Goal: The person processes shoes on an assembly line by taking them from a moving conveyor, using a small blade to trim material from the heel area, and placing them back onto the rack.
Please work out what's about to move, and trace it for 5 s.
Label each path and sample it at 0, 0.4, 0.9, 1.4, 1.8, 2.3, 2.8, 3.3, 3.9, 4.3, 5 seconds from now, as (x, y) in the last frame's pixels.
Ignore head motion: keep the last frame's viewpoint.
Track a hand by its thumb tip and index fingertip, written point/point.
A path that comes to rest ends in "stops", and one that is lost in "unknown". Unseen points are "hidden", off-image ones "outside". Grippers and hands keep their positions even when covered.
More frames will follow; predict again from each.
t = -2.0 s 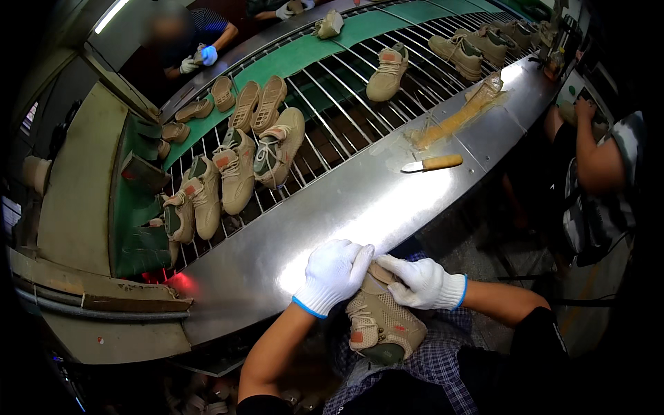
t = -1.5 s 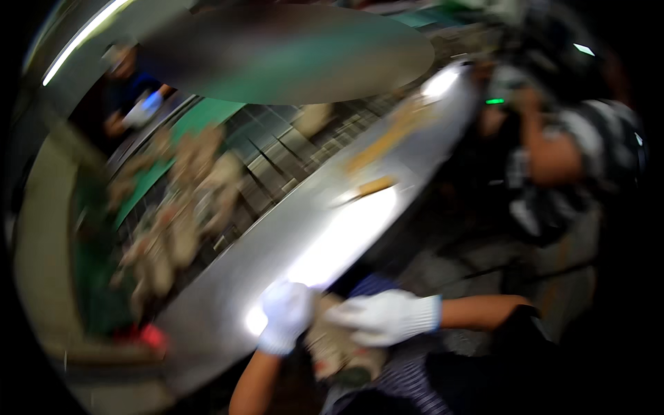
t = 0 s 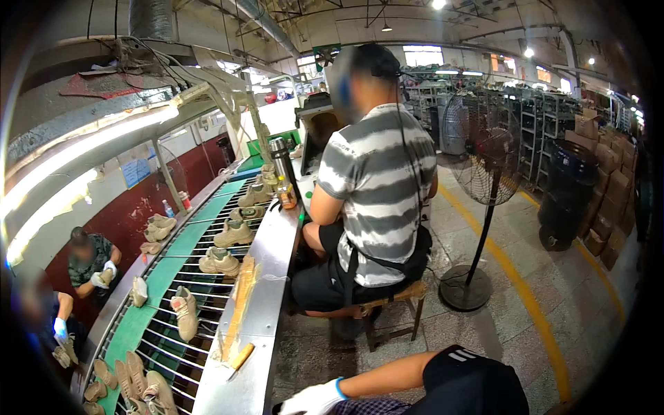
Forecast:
left hand: outside outside/(259, 414) outside outside outside outside outside outside outside outside outside
right hand: outside outside outside outside outside outside outside outside outside outside (242, 354)/(231, 348)

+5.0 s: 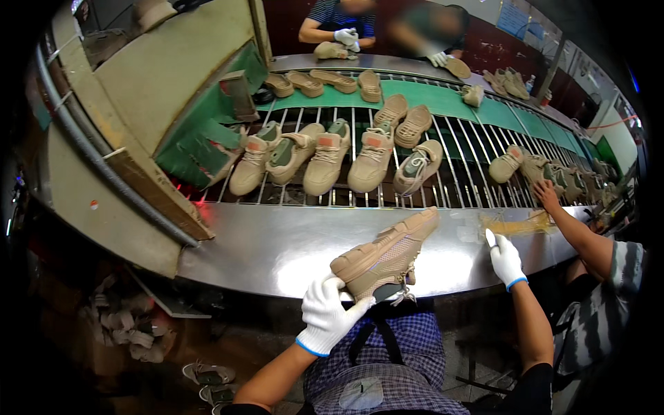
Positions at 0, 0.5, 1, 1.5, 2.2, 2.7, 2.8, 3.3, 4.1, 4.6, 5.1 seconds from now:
beige sneaker with sole: (386, 256) (394, 240) (385, 243) (412, 231) (371, 259) (371, 257) (371, 253) (362, 252) (354, 262) (349, 265) (338, 329)
yellow-handled knife: (492, 240) (479, 234) (465, 228) (456, 242) (403, 267) (406, 266) (410, 263) (404, 255) (402, 250) (440, 244) (472, 225)
left hand: (369, 299)/(342, 282) (379, 278)/(369, 234) (366, 280)/(358, 232) (423, 240)/(418, 196) (365, 269)/(361, 235) (361, 267)/(359, 230) (368, 272)/(362, 220) (389, 265)/(383, 215) (394, 293)/(397, 249) (305, 234)/(300, 219) (331, 249)/(328, 259)
right hand: (491, 248)/(492, 234) (395, 275)/(405, 265) (456, 240)/(468, 230) (447, 251)/(461, 232) (402, 284)/(410, 268) (402, 278)/(405, 272) (408, 276)/(412, 272) (395, 262)/(402, 253) (390, 269)/(401, 249) (427, 255)/(444, 236) (369, 349)/(365, 340)

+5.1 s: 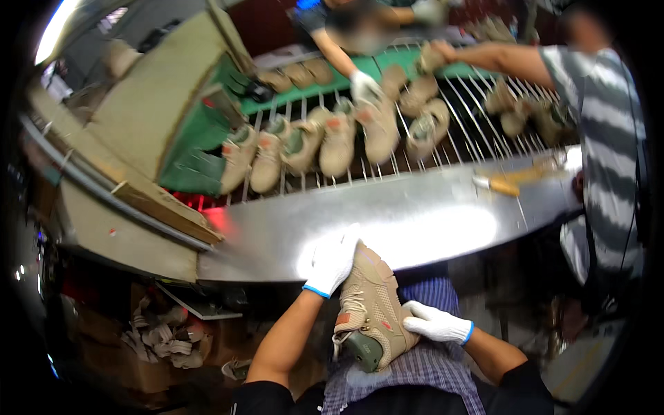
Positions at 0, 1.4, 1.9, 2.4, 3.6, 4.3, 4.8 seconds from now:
beige sneaker with sole: (370, 306) (463, 126) stops
beige sneaker upper on last: (516, 117) (516, 117) (516, 117) (507, 101) (405, 280) (415, 290) (415, 293)
tan rubber sole: (418, 94) (418, 94) (418, 94) (410, 85) (267, 234) (274, 239) (361, 278)
tan rubber sole: (391, 83) (391, 83) (391, 83) (379, 80) (226, 264) stops
left hand: (348, 229)/(348, 239) (322, 231)/(318, 222) (395, 119)/(398, 96) (386, 104)/(387, 95) (356, 286)/(370, 256) (286, 187)/(263, 183) (357, 245)/(361, 225)
right hand: (402, 321)/(398, 313) (470, 132)/(471, 125) (487, 140)/(486, 119) (494, 133)/(492, 115) (454, 267)/(435, 226) (434, 279)/(411, 283) (440, 274)/(399, 287)

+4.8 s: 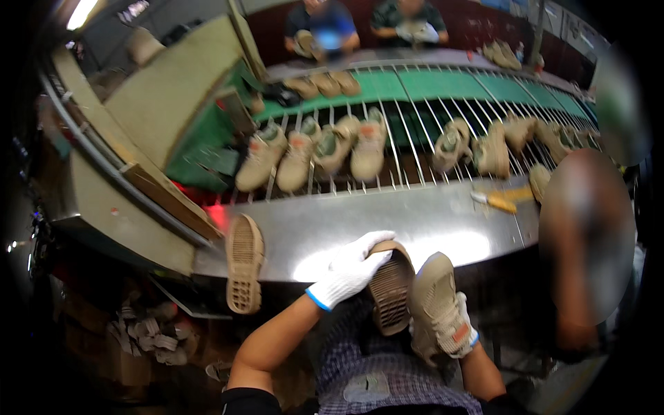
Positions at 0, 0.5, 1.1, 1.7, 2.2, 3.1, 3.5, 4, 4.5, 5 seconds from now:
beige sneaker upper on last: (439, 308) (431, 329) (427, 329) (451, 327) (456, 321) (444, 335) (415, 299) (366, 311) (363, 296) (363, 309)
tan rubber sole: (391, 288) (418, 288) (418, 291) (442, 293) (438, 306) (444, 310) (408, 247) (384, 287) (394, 319) (381, 303)
left hand: (387, 257)/(391, 237) (420, 322)/(423, 271) (416, 322)/(420, 276) (434, 321)/(452, 270) (431, 314)/(456, 278) (423, 333)/(443, 299) (403, 304)/(389, 245) (360, 296)/(365, 262) (363, 288)/(365, 260) (376, 269)/(368, 272)
right hand: (461, 292)/(418, 304) (445, 321)/(420, 325) (434, 323)/(411, 324) (467, 322)/(435, 318) (467, 321)/(436, 314) (463, 327)/(442, 316) (427, 308)/(417, 299) (393, 314)/(397, 284) (371, 267)/(374, 266) (386, 330)/(386, 286)

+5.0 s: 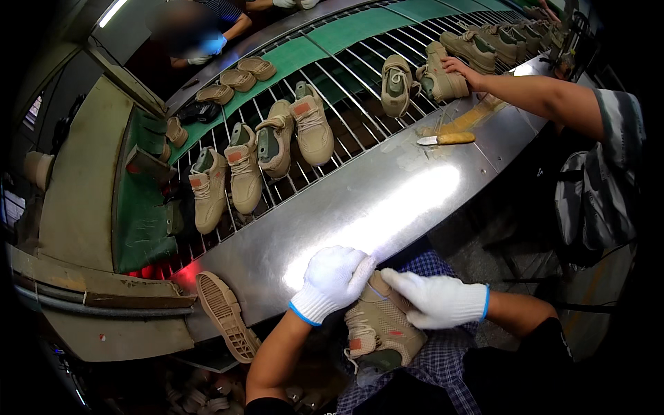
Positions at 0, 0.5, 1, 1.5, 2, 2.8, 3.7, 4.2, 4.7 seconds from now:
beige sneaker upper on last: (382, 325) (381, 327) (380, 325) (370, 315) (384, 333) (382, 296) (391, 323) (397, 295) (399, 295)
tan rubber sole: (394, 295) (382, 290) (399, 295) (372, 279) (379, 280) (391, 281) (424, 342) (417, 328) (413, 321)
left hand: (372, 261)/(365, 266) (369, 260)/(361, 270) (367, 256)/(360, 264) (320, 244)/(341, 250) (317, 254)/(354, 251) (361, 317)/(342, 275) (365, 272)/(377, 281) (418, 341)/(394, 316) (418, 334)/(389, 318)
right hand: (411, 315)/(391, 271) (394, 299)/(380, 278) (393, 293)/(371, 263) (398, 324)/(374, 289) (357, 314)/(336, 265) (427, 265)/(401, 264) (442, 363)/(429, 351) (419, 345)/(418, 312) (423, 343)/(412, 300)

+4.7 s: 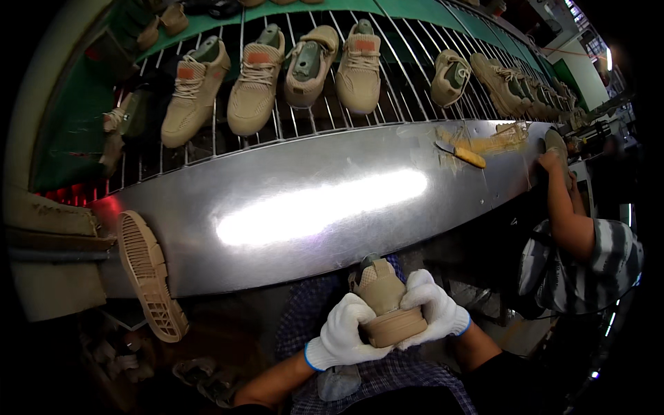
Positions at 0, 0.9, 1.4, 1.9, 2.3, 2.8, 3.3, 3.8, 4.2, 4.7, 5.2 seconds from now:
yellow-handled knife: (462, 154) (462, 154) (462, 154) (462, 154) (462, 154) (462, 154) (437, 147) (360, 203) (376, 206) (357, 202) (352, 174)
beige sneaker upper on last: (385, 295) (383, 297) (327, 237) (294, 200) (275, 174) (304, 189) (327, 206) (327, 204) (317, 197) (311, 200) (301, 221)
tan rubber sole: (395, 327) (400, 314) (363, 242) (325, 195) (315, 151) (316, 144) (331, 169) (329, 169) (313, 163) (326, 160) (237, 217)
left hand: (392, 340)/(371, 319) (377, 340)/(351, 271) (329, 256)/(300, 181) (269, 184)/(229, 154) (281, 202)/(194, 154) (336, 239)/(322, 218) (311, 243)/(287, 174) (325, 236)/(298, 180) (310, 225)/(287, 154) (340, 208)/(322, 142) (343, 231)/(332, 174)
right hand: (398, 351)/(403, 305) (395, 336)/(388, 269) (344, 223)/(330, 201) (324, 175)/(324, 173) (317, 162)/(320, 154) (347, 140)/(332, 123) (445, 157)/(442, 141) (366, 227)/(377, 212) (373, 236)/(388, 218) (360, 209)/(352, 206) (330, 199)/(348, 170)

